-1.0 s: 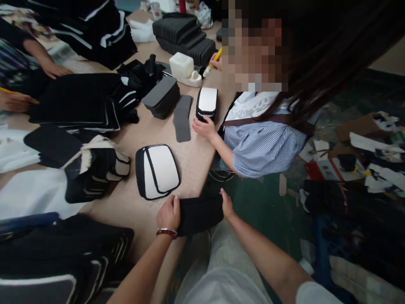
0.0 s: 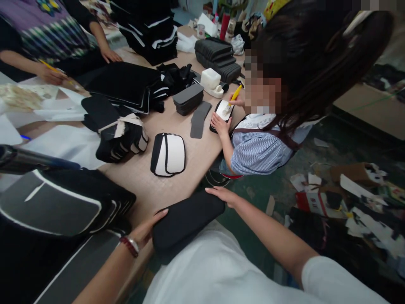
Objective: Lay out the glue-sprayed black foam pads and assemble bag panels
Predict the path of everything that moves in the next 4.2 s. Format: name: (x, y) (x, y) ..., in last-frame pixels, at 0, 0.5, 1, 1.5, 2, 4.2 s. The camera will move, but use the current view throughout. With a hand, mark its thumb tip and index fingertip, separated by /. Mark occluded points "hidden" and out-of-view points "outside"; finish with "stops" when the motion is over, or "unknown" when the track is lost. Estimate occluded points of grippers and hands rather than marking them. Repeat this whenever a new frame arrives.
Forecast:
stack of black panels with gray foam pads: (188, 224) (179, 212) (171, 200) (174, 199) (164, 178) (163, 183)
stack of gray padded panels with a white streak: (57, 205) (57, 205) (57, 205) (57, 205) (57, 205) (96, 190)
left hand: (168, 209)/(172, 214) (156, 223)/(157, 208) (166, 230)/(170, 215) (171, 204)/(159, 192) (161, 174)/(151, 167) unknown
right hand: (209, 187)/(208, 191) (200, 196)/(192, 182) (199, 180)/(192, 168) (192, 195)/(188, 202) (173, 173)/(173, 177) outside/(12, 220)

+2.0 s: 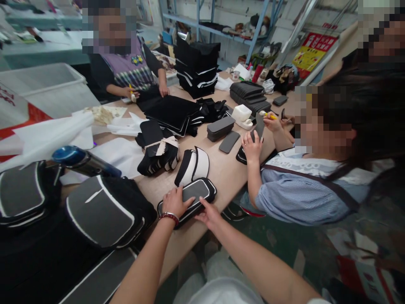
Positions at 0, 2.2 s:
stack of gray padded panels with a white streak: (103, 213) (131, 198)
right hand: (201, 198)/(199, 201) (58, 244)/(83, 218)

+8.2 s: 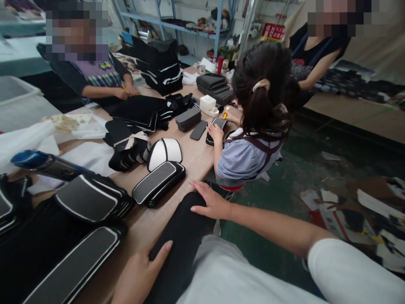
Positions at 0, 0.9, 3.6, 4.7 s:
stack of gray padded panels with a white streak: (179, 247) (166, 264) (170, 262) (160, 172)
left hand: (169, 248)/(167, 253) (145, 243)/(154, 253) (140, 293)/(150, 279) (152, 188)/(154, 175)
right hand: (195, 212)/(189, 186) (176, 213)/(174, 214) (174, 230)/(186, 231) (176, 153)/(173, 156)

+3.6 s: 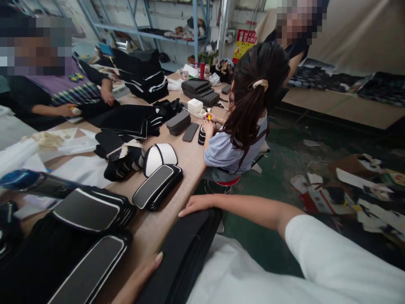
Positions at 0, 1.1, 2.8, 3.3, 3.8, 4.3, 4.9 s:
stack of gray padded panels with a white streak: (180, 253) (159, 176) (164, 180) stops
thick stack of white-edged gray padded panels: (90, 211) (90, 211) (78, 226) (76, 223) (84, 230) (152, 229) (144, 237)
left hand: (160, 272)/(166, 263) (154, 190)/(154, 178) unknown
right hand: (181, 221)/(192, 221) (172, 155)/(170, 159) (62, 220)/(72, 223) (68, 217)/(74, 217) (70, 231)/(76, 227) (145, 225)/(146, 220) (135, 234)/(137, 225)

